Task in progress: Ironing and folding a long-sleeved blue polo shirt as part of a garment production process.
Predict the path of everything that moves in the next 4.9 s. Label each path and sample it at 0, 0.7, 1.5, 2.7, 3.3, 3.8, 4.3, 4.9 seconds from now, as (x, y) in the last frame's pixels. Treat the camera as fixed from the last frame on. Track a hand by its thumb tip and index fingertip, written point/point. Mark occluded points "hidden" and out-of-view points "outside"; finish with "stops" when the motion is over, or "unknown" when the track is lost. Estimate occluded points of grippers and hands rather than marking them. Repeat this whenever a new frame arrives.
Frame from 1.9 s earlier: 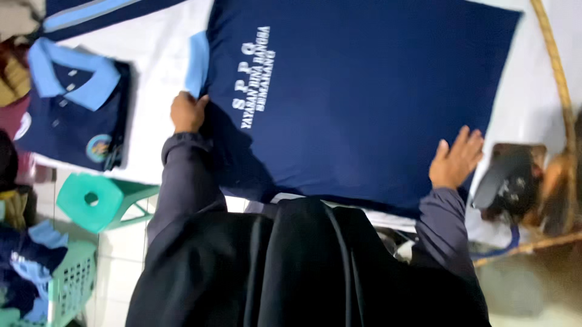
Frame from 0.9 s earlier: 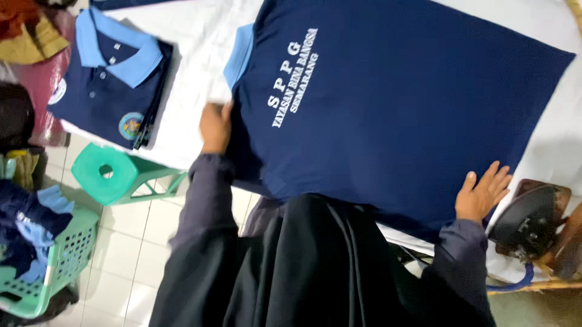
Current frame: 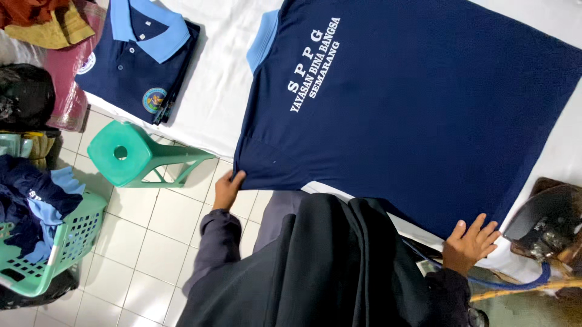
navy long-sleeved polo shirt with white lettering: (396, 98) (396, 106) (394, 86) (385, 73) (392, 64) (404, 73) stops
left hand: (245, 175)/(241, 181) (207, 105)/(210, 104) (271, 25)/(279, 33) (260, 103)/(266, 88) (263, 89)/(259, 81) (272, 87)/(273, 66) (343, 74)/(365, 64) (378, 91)/(386, 84)
right hand: (463, 223)/(484, 217) (503, 246)/(503, 245) (517, 171)/(537, 166) (360, 14)/(365, 18) outside (437, 43)/(441, 31) (541, 155)/(537, 147) (540, 147)/(541, 151)

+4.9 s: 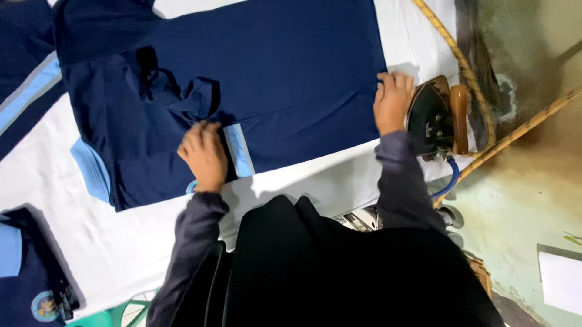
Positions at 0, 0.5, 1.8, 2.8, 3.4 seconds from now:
navy long-sleeved polo shirt with white lettering: (232, 91) (236, 93) (236, 93) (192, 108) (178, 114)
left hand: (220, 136)/(220, 127) (268, 156)/(258, 135) (142, 170)/(106, 164) (167, 151)/(126, 117) (120, 200)/(122, 196)
right hand: (375, 80)/(379, 82) (362, 107)/(372, 84) (344, 99)/(345, 90) (170, 108)/(167, 105) (162, 180)/(165, 177)

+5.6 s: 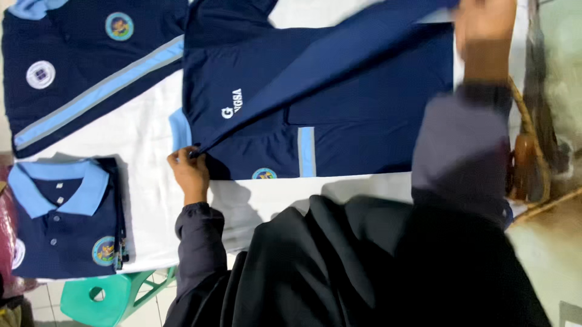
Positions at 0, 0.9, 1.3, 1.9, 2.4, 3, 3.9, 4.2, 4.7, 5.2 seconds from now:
navy long-sleeved polo shirt with white lettering: (314, 104) (321, 106) (317, 105) (330, 103) (321, 105) (305, 104) (305, 110) (307, 126) (304, 123) (299, 123)
left hand: (202, 156)/(194, 150) (244, 131)/(247, 117) (320, 138)/(310, 104) (324, 142)/(314, 103) (276, 149)/(260, 120) (174, 89)/(174, 92) (188, 101)/(184, 92) (182, 102)/(186, 104) (188, 103)/(190, 96) (188, 104)/(191, 102)
right hand: (466, 19)/(466, 20) (429, 133)/(433, 134) (413, 131)/(412, 136) (426, 133)/(432, 123) (391, 137)/(409, 116) (405, 95)/(408, 84) (422, 59)/(403, 52) (417, 124)/(400, 115) (344, 48)/(340, 38) (288, 30)/(285, 16)

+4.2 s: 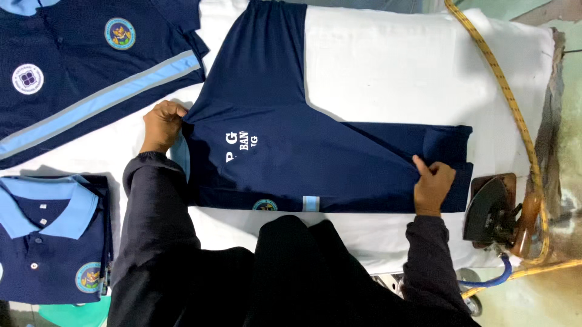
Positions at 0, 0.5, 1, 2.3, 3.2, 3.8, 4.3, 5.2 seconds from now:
navy long-sleeved polo shirt with white lettering: (314, 154) (312, 152) (307, 154) (330, 163) (328, 160) (324, 167) (327, 162) (321, 166)
left hand: (183, 115)/(187, 118) (190, 119)/(192, 112) (190, 120)/(193, 119) (291, 177)/(294, 153) (279, 186)/(295, 171) (279, 191)/(292, 175) (173, 111)/(170, 111) (189, 140)/(202, 130)
right hand: (428, 167)/(413, 157) (362, 79)/(358, 68) (307, 60)/(304, 44) (419, 150)/(441, 147) (455, 175)/(460, 173) (439, 148)/(459, 134) (354, 130)/(368, 106) (277, 242)/(264, 235)

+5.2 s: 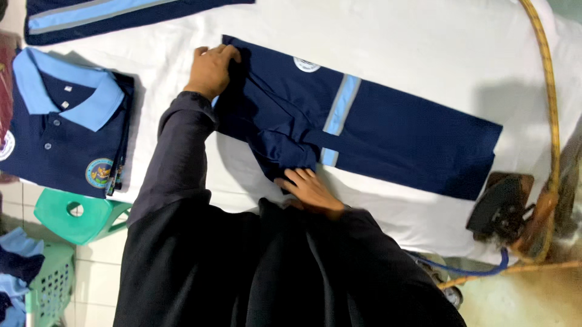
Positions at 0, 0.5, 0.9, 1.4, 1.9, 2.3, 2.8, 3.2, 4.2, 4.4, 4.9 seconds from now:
navy long-sleeved polo shirt with white lettering: (350, 123) (354, 129) (358, 131) (354, 127) (354, 127) (359, 130) (366, 131) (353, 125) (342, 121) stops
left hand: (224, 67)/(238, 60) (222, 64)/(237, 66) (222, 75)/(239, 65) (217, 75)/(237, 67) (218, 68)/(238, 62) (222, 64)/(237, 58) (228, 61)/(243, 59) (247, 64)/(240, 55) (347, 156)/(349, 114) (345, 156)/(345, 112) (256, 57)/(238, 35)
right hand: (289, 188)/(277, 179) (409, 189)/(412, 185) (452, 193)/(455, 191) (428, 182)/(435, 186) (441, 160)/(448, 181) (472, 204)/(478, 195) (517, 204)/(512, 228) (477, 153)/(467, 164) (466, 148)/(486, 134) (431, 141)/(457, 128) (429, 139)/(453, 127)

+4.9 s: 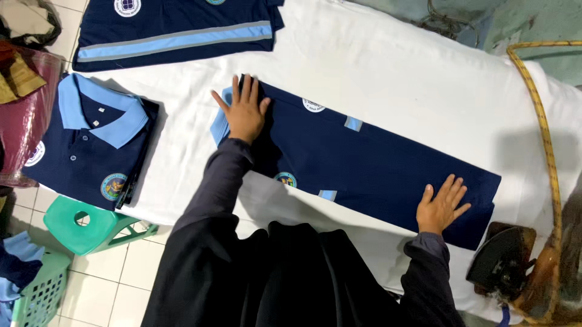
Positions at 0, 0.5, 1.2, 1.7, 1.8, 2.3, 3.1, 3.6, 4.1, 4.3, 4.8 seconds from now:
steam iron with wooden handle: (507, 265) (507, 265) (507, 261) (377, 170) (366, 161) (439, 198) (469, 236) (432, 225) (500, 259) (518, 263) (527, 261)
left hand: (272, 99)/(258, 79) (305, 132)/(299, 106) (335, 197)/(334, 169) (334, 196)/(331, 167) (335, 196)/(332, 167) (337, 197)/(333, 167) (342, 199)/(339, 170) (342, 198)/(341, 170) (370, 213)/(375, 183) (390, 227)/(407, 199) (387, 228)/(410, 205)
right hand: (429, 185)/(451, 175) (443, 201)/(472, 190) (511, 264)/(552, 261) (391, 178)/(411, 155) (375, 164)/(382, 145) (454, 205)/(459, 198) (481, 247)/(483, 242) (449, 242)/(450, 235) (508, 266)/(569, 267) (527, 266)/outside (500, 214)/(525, 209)

